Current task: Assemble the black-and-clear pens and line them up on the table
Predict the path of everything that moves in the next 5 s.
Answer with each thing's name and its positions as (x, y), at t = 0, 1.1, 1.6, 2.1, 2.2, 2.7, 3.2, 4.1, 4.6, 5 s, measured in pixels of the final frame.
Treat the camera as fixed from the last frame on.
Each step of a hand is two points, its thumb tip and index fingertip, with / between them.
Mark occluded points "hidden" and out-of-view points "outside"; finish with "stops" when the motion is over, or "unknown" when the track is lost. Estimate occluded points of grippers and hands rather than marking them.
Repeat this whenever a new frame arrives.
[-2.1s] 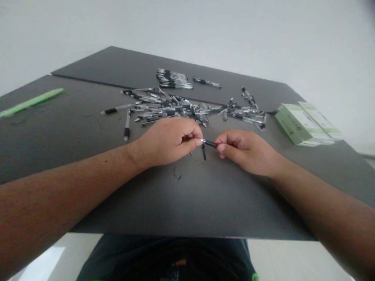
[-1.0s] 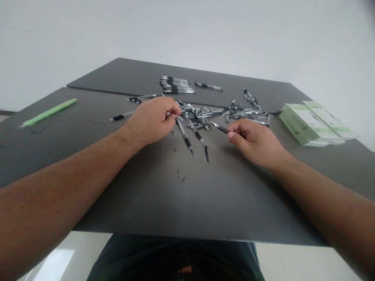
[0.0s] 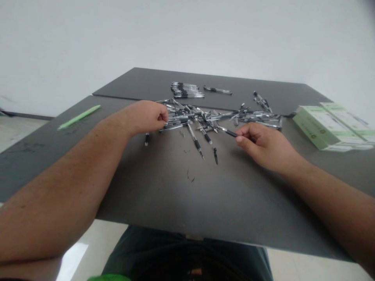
black-and-clear pen: (234, 135) (232, 136) (232, 139) (229, 143) (228, 144) stops
clear pen cap with black clip: hidden hidden (196, 137) (199, 137) (200, 138) (199, 142) (204, 144) (205, 141) (205, 144) (205, 144)
right hand: (237, 139)/(236, 140) (235, 141)/(233, 141) (235, 143)/(233, 143) (234, 147)/(231, 147) (234, 147)/(230, 147) (232, 150)/(228, 149) (231, 149)/(226, 149) (235, 147)/(230, 148) stops

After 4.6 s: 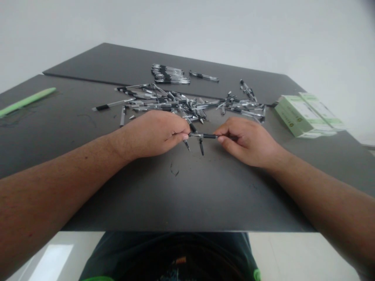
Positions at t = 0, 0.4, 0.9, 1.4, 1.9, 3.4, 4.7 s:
black-and-clear pen: (213, 137) (214, 137) (214, 137) (212, 134) (207, 117) (213, 82) (202, 76)
clear pen cap with black clip: (190, 135) (190, 135) (191, 135) (190, 129) (181, 115) hidden hidden
left hand: (185, 134)/(183, 139) (185, 135)/(183, 139) (185, 135)/(183, 138) (187, 132)/(192, 130) (180, 115)/(177, 123) (187, 117)/(178, 129) (187, 122)/(179, 130)
right hand: (221, 138)/(215, 140) (220, 139)/(215, 140) (220, 138)/(214, 140) (220, 137)/(213, 136) (228, 123)/(223, 117) (227, 84)/(226, 86) (227, 107)/(223, 107)

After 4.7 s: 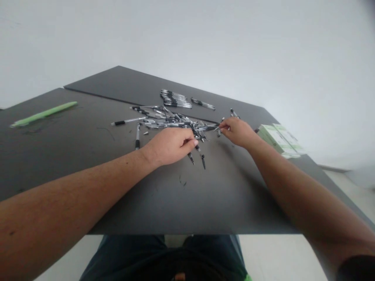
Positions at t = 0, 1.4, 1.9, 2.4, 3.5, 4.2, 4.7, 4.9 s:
clear pen barrel with black grip: hidden (228, 127) hidden hidden (245, 135) (236, 145) (231, 139) (232, 139)
thin ink refill: hidden hidden hidden hidden (224, 140) (220, 148) (201, 128) (200, 130)
left hand: (194, 142)/(188, 148) (192, 142)/(187, 147) (190, 140)/(185, 145) (190, 141)/(185, 147) (195, 145)/(196, 141) (197, 151)/(194, 153) (181, 131)/(177, 135) (178, 133)/(176, 136)
right hand: (222, 130)/(219, 130) (225, 121)/(224, 120) (217, 129)/(215, 126) (210, 130)/(208, 127) (226, 138)/(232, 139) (214, 151)/(222, 149) (230, 142)/(228, 137) (232, 138)/(228, 139)

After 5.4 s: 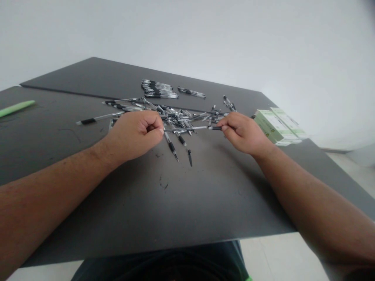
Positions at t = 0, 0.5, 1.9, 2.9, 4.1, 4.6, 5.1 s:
clear pen barrel with black grip: (223, 128) (221, 129) (221, 130) (221, 130) (213, 135) (199, 146) (198, 147)
left hand: (159, 132)/(155, 136) (161, 134)/(157, 138) (162, 134)/(157, 137) (161, 133)/(157, 137) (170, 139)/(169, 141) (178, 148)/(179, 150) (176, 148)/(176, 152)
right hand: (223, 127)/(216, 130) (222, 129)/(214, 131) (221, 130)/(213, 131) (221, 130)/(213, 132) (215, 135)/(208, 135) (203, 149)/(197, 148) (202, 150)/(196, 150)

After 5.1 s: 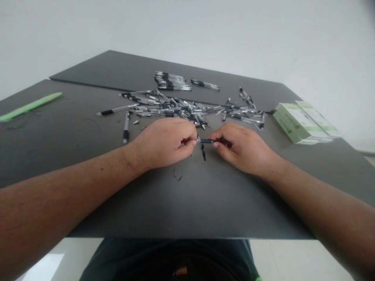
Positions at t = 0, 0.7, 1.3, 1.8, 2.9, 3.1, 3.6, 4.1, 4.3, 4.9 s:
clear pen barrel with black grip: (213, 141) (212, 145) (219, 137) (218, 137) (217, 136) (217, 135) (216, 137) (214, 139) (213, 140) (212, 142)
small silver pen tip: hidden hidden hidden hidden (193, 129) (193, 129) (194, 134) (196, 136) (196, 139) (197, 140)
left hand: (190, 141)/(189, 145) (191, 144)/(191, 149) (158, 114)/(159, 114) (153, 117)/(156, 117) (187, 129)/(189, 127) (190, 131)/(189, 129) (189, 134)/(187, 134) (191, 138)/(188, 138) (191, 139)/(189, 140) (191, 141)/(191, 142)
right hand: (216, 145)/(209, 144) (215, 147)/(209, 147) (220, 139)/(215, 138) (221, 139)/(215, 138) (220, 139)/(213, 138) (220, 139)/(214, 137) (219, 139)/(213, 138) (217, 142)/(211, 140) (217, 143)/(210, 142) (215, 144)/(207, 144)

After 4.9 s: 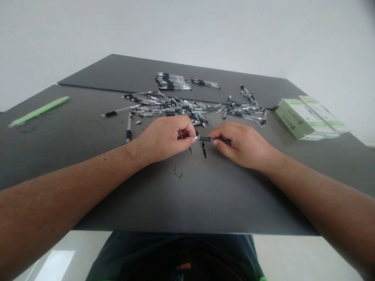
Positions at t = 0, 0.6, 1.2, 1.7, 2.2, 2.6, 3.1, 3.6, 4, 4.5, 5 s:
clear pen barrel with black grip: (212, 140) (212, 140) (212, 141) (213, 142) (212, 141) (212, 141) (219, 126) (219, 126) (218, 126) (219, 125) (219, 131)
small silver pen tip: (197, 138) (198, 138) (198, 139) (199, 139) (199, 139) (198, 139) (206, 120) stops
left hand: (191, 139)/(191, 140) (191, 139)/(191, 140) (191, 140)/(192, 142) (192, 140)/(193, 141) (194, 140)/(192, 142) (193, 139)/(191, 142) (180, 121)/(182, 120) (182, 129)/(184, 129) (183, 130)/(185, 131) (176, 120)/(179, 123) (192, 131)/(192, 135)
right hand: (216, 142)/(208, 141) (214, 143)/(212, 144) (214, 143)/(214, 145) (214, 143)/(213, 147) (213, 143)/(212, 146) (213, 144)/(212, 146) (218, 131)/(220, 135) (219, 130)/(221, 133) (219, 131)/(220, 134) (218, 129)/(221, 132) (208, 136)/(212, 140)

